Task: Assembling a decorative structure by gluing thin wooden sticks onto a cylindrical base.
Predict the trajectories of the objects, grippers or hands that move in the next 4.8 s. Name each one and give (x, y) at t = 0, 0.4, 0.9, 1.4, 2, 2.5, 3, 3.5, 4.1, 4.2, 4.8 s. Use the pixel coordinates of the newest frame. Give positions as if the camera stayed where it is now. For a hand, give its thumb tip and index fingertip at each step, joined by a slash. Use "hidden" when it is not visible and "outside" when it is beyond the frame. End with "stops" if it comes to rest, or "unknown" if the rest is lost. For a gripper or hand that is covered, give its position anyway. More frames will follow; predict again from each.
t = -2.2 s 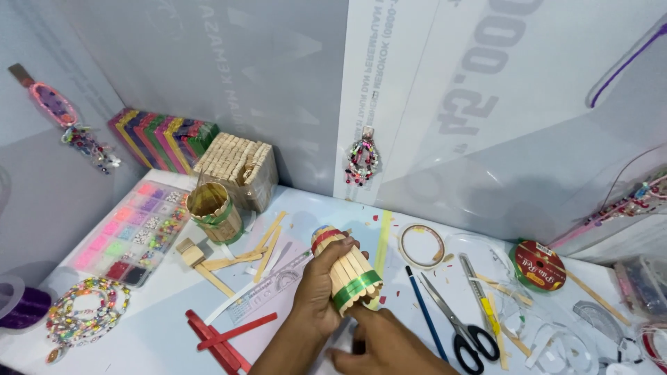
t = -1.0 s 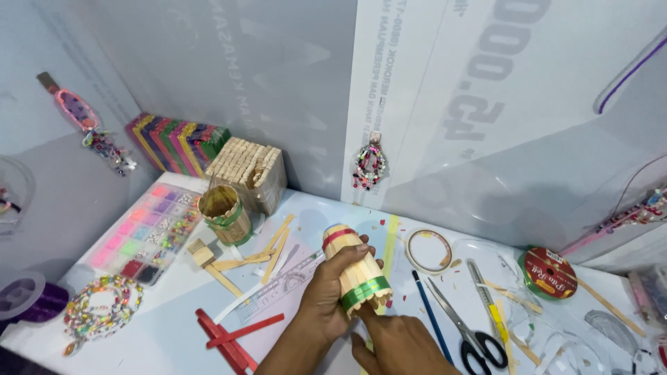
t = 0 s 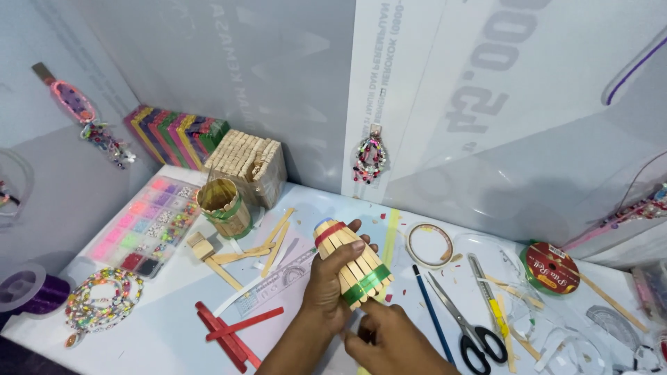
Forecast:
wooden stick cup with green and red bands: (352, 264) (369, 259) (351, 265) (343, 255) (372, 291) (369, 290) (362, 283) (356, 282) (362, 256) (363, 252) (332, 222)
blue bottle cap: (324, 224) (339, 220) (319, 229) (341, 236) (387, 288) (382, 289) (377, 279) (380, 278) (374, 266) (373, 264) (367, 252)
left hand: (363, 245)/(358, 222) (372, 243)/(365, 240) (362, 252)/(348, 215) (378, 271)/(339, 197) (372, 305)/(383, 236) (373, 306)/(392, 235) (377, 301)/(373, 228) (363, 299)/(359, 235) (353, 266)/(321, 202) (342, 257)/(314, 208) (338, 214)/(339, 201)
right hand: (349, 334)/(362, 339) (358, 292)/(349, 324) (345, 324)/(341, 328) (399, 306)/(394, 298) (390, 300)/(388, 280) (393, 298)/(390, 278) (369, 294)/(365, 264) (361, 287)/(359, 260) (385, 262)/(378, 256) (394, 252)/(380, 254) (371, 259)/(372, 245)

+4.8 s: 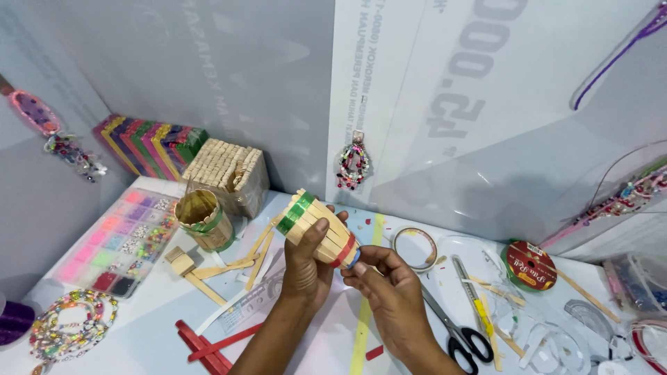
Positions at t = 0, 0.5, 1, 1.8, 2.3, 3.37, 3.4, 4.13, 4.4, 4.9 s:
wooden stick cup with green and red bands: (318, 230) (320, 238) (316, 237) (320, 239) (322, 239) (316, 237) (316, 237) (310, 223) (297, 192) (296, 190)
blue bottle cap: (354, 258) (358, 262) (351, 265) (355, 271) (356, 271) (349, 271) (348, 271) (385, 263) (396, 314) (397, 319)
left hand: (323, 222)/(324, 208) (326, 227)/(329, 219) (322, 224)/(328, 218) (334, 232)/(330, 219) (340, 233)/(332, 221) (330, 228)/(325, 220) (330, 228)/(326, 220) (345, 230)/(312, 216) (328, 205)/(284, 180) (322, 210)/(284, 179)
right hand: (359, 266)/(359, 251) (349, 274)/(357, 258) (346, 279)/(358, 258) (346, 283)/(360, 263) (349, 280)/(357, 265) (349, 279)/(357, 262) (350, 278)/(356, 262) (383, 271)/(383, 257) (390, 325)/(395, 319) (391, 332)/(399, 322)

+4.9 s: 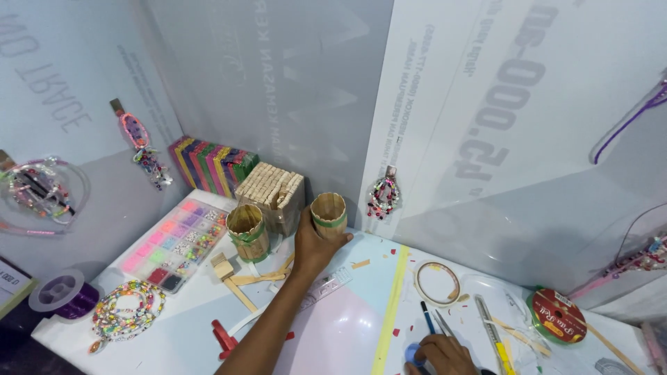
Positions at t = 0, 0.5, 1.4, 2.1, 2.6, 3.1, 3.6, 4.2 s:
blue bottle cap: (415, 354) (415, 352) (448, 350) (432, 369) (448, 366) (450, 374) outside (435, 365)
left hand: (352, 236)/(320, 205) (354, 232)/(309, 194) outside/(399, 369) outside/(431, 344) (403, 356)/(387, 306) (412, 361)/(399, 310) outside/(422, 341) outside
right hand: (408, 367)/(416, 358) (410, 366)/(413, 351) (443, 360)/(444, 336) outside/(427, 356) outside/(446, 356) outside/(450, 371) outside/(442, 374) outside/(427, 351)

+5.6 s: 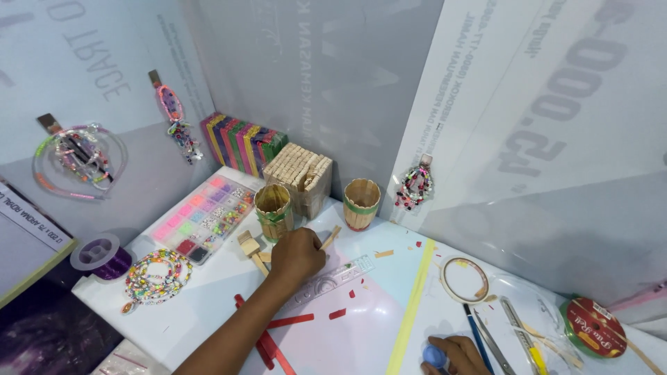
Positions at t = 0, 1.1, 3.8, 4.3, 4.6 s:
blue bottle cap: (434, 356) (452, 350) hidden (466, 365) (472, 366)
plain wooden craft stick: (328, 241) (395, 293) (452, 369) outside outside
plain wooden craft stick: hidden hidden (326, 251) (403, 344) (417, 353)
plain wooden craft stick: hidden hidden (323, 244) (398, 337) (414, 356)
left hand: (317, 255)/(320, 255) (398, 297)/(394, 287) (313, 261)/(316, 254) (401, 344)/(394, 338) (419, 352)/(414, 353)
right hand: (425, 364)/(429, 339) (456, 356)/(442, 342) (443, 352)/(443, 368) (438, 349)/(434, 347) (444, 352)/(446, 334)

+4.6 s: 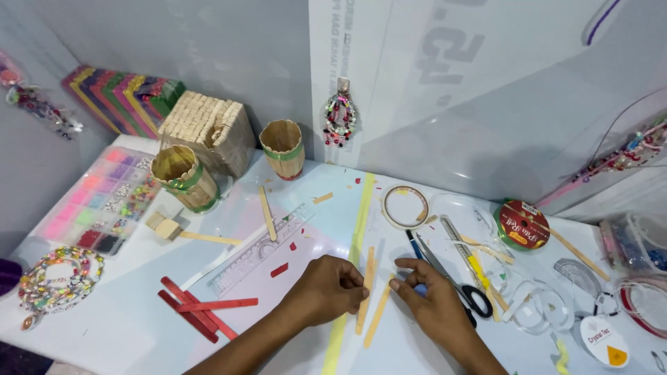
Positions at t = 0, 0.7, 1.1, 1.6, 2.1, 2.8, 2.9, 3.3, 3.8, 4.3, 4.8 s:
plain wooden craft stick: (378, 312) (378, 303) (372, 293) (382, 297) (381, 298) (382, 298) (382, 298) (384, 297) (387, 299) (400, 318) (400, 318)
plain wooden craft stick: (366, 291) (366, 294) (370, 298) (376, 301) stops
left hand: (366, 290)/(361, 292) (348, 303)/(361, 259) (360, 316)/(372, 272) (369, 323)/(378, 279) (369, 323)/(378, 280) (370, 322)/(381, 288) (370, 322)/(382, 287) (372, 319)/(378, 273) (368, 324)/(378, 280) (365, 322)/(375, 272) (361, 321)/(371, 270)
right hand: (393, 282)/(395, 264) (373, 328)/(391, 274) (379, 322)/(386, 264) (386, 324)/(388, 265) (386, 325)/(388, 265) (387, 326)/(388, 268) (387, 326)/(389, 268) (388, 326)/(389, 268) (392, 323)/(392, 270) (375, 306)/(391, 304) (379, 300)/(392, 308)

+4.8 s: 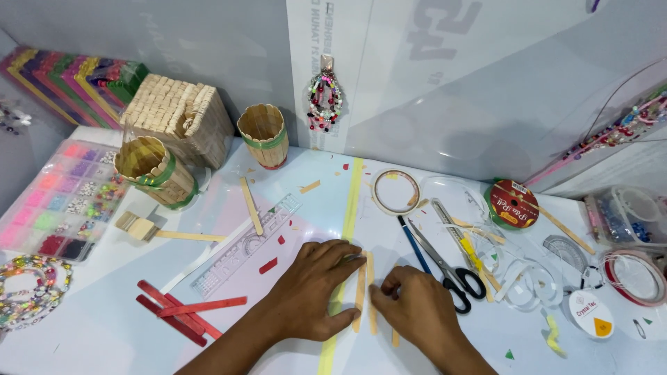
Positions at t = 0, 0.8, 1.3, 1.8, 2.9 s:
blue bottle cap: hidden (410, 296) (421, 281) stops
black-handled scissors: (448, 273) (448, 273) (454, 272) (467, 285) (395, 295)
plain wooden craft stick: (360, 292) (357, 256) (343, 250) (346, 225) (365, 238)
left hand: (357, 315)/(366, 262) (343, 276)/(348, 267) (323, 263)/(335, 255) (347, 227)/(345, 221) (371, 250)/(370, 247)
right hand: (374, 291)/(387, 298) (402, 299)/(404, 282) (462, 289)/(461, 277) (471, 312)/(469, 287) (388, 341)/(395, 291)

